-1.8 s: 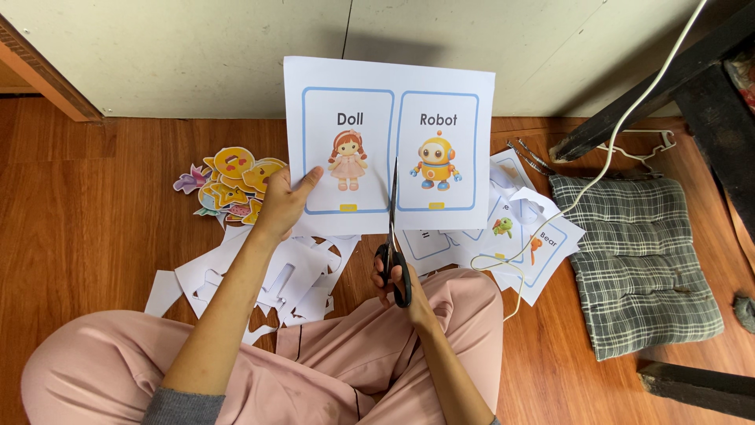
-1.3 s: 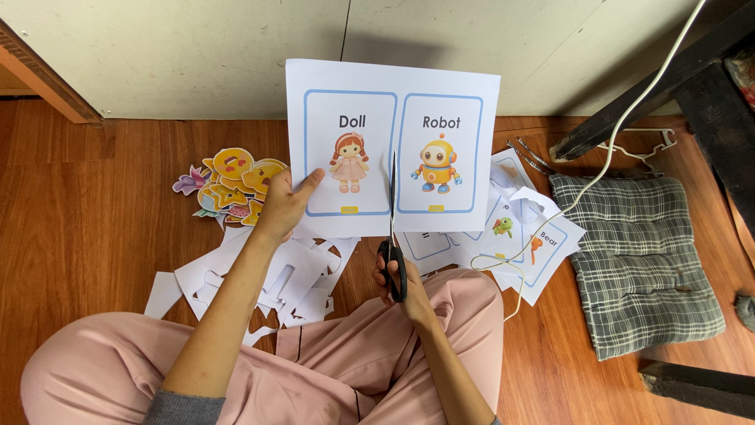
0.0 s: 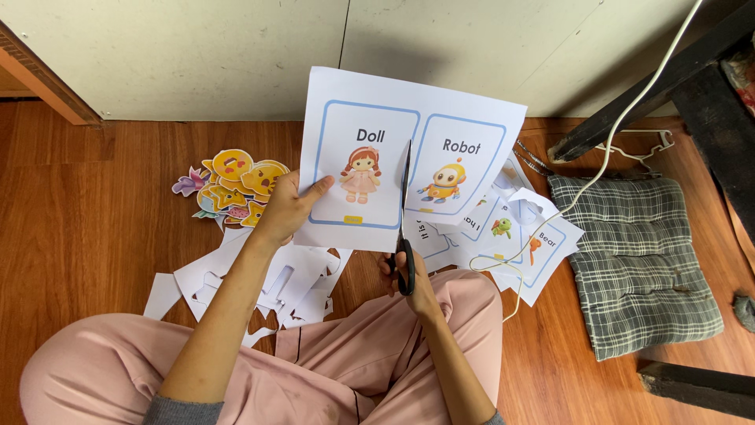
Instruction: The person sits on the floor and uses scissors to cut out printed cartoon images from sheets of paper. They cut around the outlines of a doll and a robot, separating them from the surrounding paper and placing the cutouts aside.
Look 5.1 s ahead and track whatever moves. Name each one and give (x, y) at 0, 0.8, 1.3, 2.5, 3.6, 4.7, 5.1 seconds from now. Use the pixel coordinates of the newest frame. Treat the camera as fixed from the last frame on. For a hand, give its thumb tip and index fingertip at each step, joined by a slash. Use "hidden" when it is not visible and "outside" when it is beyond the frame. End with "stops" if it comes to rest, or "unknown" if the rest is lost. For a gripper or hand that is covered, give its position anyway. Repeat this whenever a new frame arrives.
Doll picture card: (362, 166) (359, 157) (349, 167) (344, 173) (350, 186) stops
Robot picture card: (452, 171) (439, 158) (421, 126) (447, 158) (436, 153) (431, 148) (431, 155)
left hand: (329, 180)/(335, 183) (327, 175)/(334, 176) (324, 145)/(267, 84) (368, 138)/(401, 131) (374, 148)/(414, 121) (377, 138)/(410, 119) (377, 143)/(411, 124)
right hand: (403, 254)/(384, 259) (397, 244)/(388, 254) (387, 246)/(384, 256) (415, 257)/(391, 261) (402, 241)/(394, 261) stops

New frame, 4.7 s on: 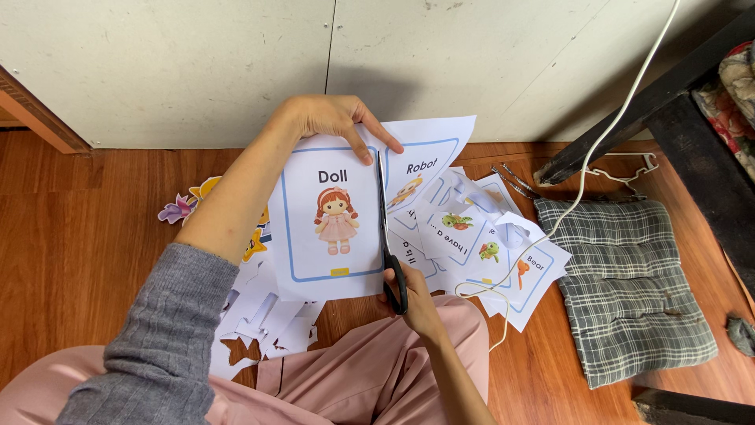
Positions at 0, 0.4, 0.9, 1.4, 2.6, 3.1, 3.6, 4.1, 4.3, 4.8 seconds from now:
black-handled scissors: (387, 251) (388, 248) (391, 247) (385, 240) (408, 223) (428, 189) (424, 186) (416, 200) (392, 216) (403, 205)
Doll picture card: (334, 214) (335, 216) (340, 219) (351, 221) (335, 222) (360, 186) (357, 170) (315, 136) (323, 138) (348, 158)
Robot picture card: (416, 178) (417, 184) (412, 187) (411, 191) (404, 216) (447, 272) stops
left hand: (365, 167)/(397, 148) (365, 172)/(398, 153) (371, 166)/(401, 145) (366, 176)/(398, 154) (351, 182)/(370, 148) (322, 105)/(295, 83) (328, 208)/(327, 200) (273, 166)/(275, 162) (282, 174)/(287, 175) (310, 196)/(314, 197)
right hand: (388, 267)/(383, 286) (389, 264)/(387, 285) (390, 262)/(387, 280) (388, 253)/(382, 274) (385, 235)/(393, 238) (392, 201)/(402, 202) (397, 195)/(400, 201) (418, 215)/(396, 224) (397, 236)/(374, 240) (408, 225)/(383, 229)

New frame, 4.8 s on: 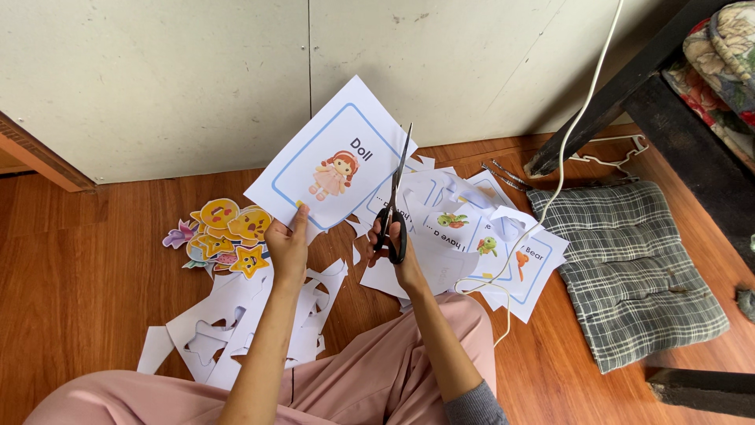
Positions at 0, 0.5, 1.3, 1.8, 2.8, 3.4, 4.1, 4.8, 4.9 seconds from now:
black-handled scissors: (392, 207) (395, 206) (397, 203) (398, 208) (388, 226) (390, 226) (393, 224) (393, 220) (393, 217)
Doll picture card: (337, 169) (340, 174) (341, 175) (329, 164) (328, 156) (325, 152) (332, 148) stops
left hand: (304, 208)/(309, 209) (308, 215)/(309, 209) (312, 216)/(310, 211) (292, 199)/(298, 199) (353, 177)/(349, 173) (358, 177)/(355, 173) stops
right hand: (398, 225)/(376, 232) (401, 221)/(380, 230) (402, 219)/(382, 228) (407, 227)/(390, 239) (395, 253)/(380, 255) (398, 249)/(381, 255) (401, 248)/(384, 254) (402, 243)/(385, 249) (400, 241)/(385, 249)

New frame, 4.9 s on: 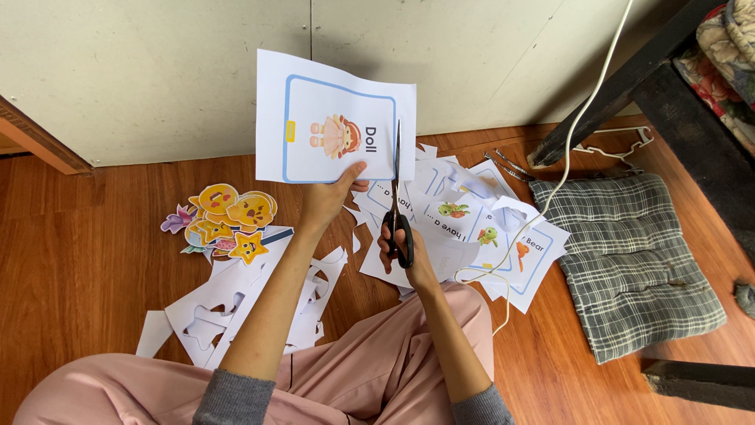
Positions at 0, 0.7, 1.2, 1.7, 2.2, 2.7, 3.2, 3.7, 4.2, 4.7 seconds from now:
Doll picture card: (339, 133) (343, 142) (343, 141) (345, 148) (352, 158) (330, 126) (345, 144) (354, 154) (345, 145) (334, 115)
left hand: (361, 164)/(359, 158) (365, 172)/(364, 171) (365, 172)/(364, 170) (365, 177)/(364, 173) (370, 186)/(368, 184) (336, 158)/(338, 160) (353, 175)/(353, 176) (362, 183)/(365, 183) (354, 176)/(354, 175) (325, 142)/(323, 137)
right hand: (402, 231)/(386, 239) (403, 220)/(390, 236) (398, 219)/(387, 236) (401, 219)/(391, 236) (404, 212)/(395, 231) (399, 223)/(391, 238) (407, 216)/(392, 229) (411, 213)/(394, 227) (409, 213)/(395, 229) (397, 227)/(388, 243)

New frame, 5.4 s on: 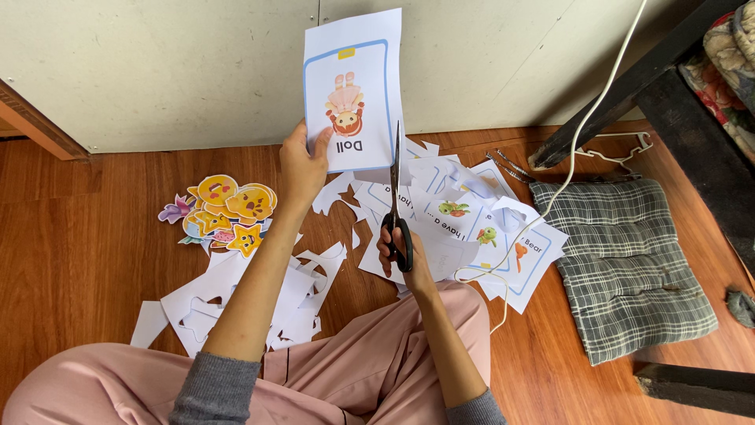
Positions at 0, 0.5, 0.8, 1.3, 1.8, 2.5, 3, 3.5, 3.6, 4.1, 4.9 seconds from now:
black-handled scissors: (394, 211) (394, 211) (394, 211) (393, 210) (393, 210) (398, 206) (398, 205) (406, 201) stops
Doll picture card: (347, 107) (348, 108) (349, 109) (348, 109) (347, 108) (358, 127) (357, 127) (369, 145) stops
left hand: (330, 130)/(325, 121) (329, 128)/(324, 123) (330, 129)/(325, 120) (329, 128)/(325, 117) (328, 128)/(323, 117) (338, 147)/(333, 143) (338, 149)/(334, 149) (347, 162)/(343, 155) (347, 162)/(345, 155) (349, 166)/(348, 158) (349, 169)/(348, 167)
right hand: (398, 227)/(387, 242) (399, 229)/(386, 243) (400, 228)/(388, 243) (397, 228)/(388, 245) (395, 228)/(388, 245) (400, 221)/(392, 239) (400, 220)/(395, 239) (410, 217)/(393, 232) stops

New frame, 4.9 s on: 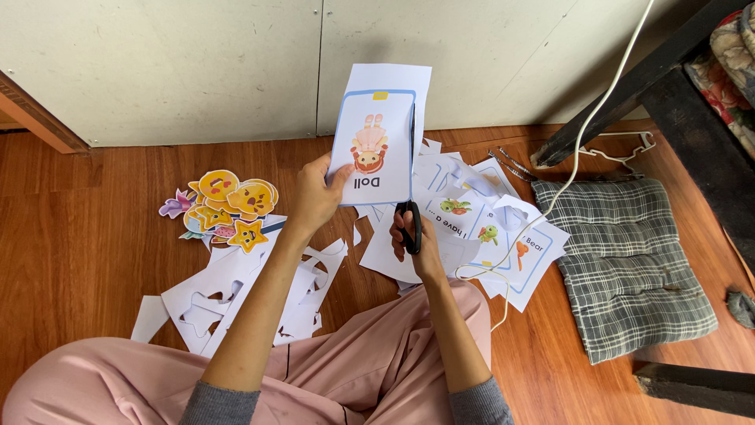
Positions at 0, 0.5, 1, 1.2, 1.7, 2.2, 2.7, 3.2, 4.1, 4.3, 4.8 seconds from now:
Doll picture card: (372, 146) (377, 159) (369, 149) (375, 127) (382, 141) (363, 124) (370, 131) (370, 132) (357, 115) (355, 106) (358, 101)
left hand: (351, 167)/(351, 164) (357, 182)/(358, 182) (339, 162)/(343, 157) (322, 173)/(331, 150) (360, 179)/(370, 179) (343, 154)/(344, 152) (348, 161)/(346, 160) (347, 160)/(345, 156) (328, 131)/(324, 128) (323, 118)/(321, 111) (324, 111)/(324, 103)
right hand: (410, 210)/(401, 229) (419, 209)/(407, 225) (412, 208)/(405, 224) (405, 210)/(398, 223) (408, 221)/(401, 234) (410, 219)/(402, 230) (419, 216)/(400, 225) (427, 211)/(407, 222) (423, 217)/(408, 230) (421, 220)/(406, 233) (417, 218)/(406, 233)

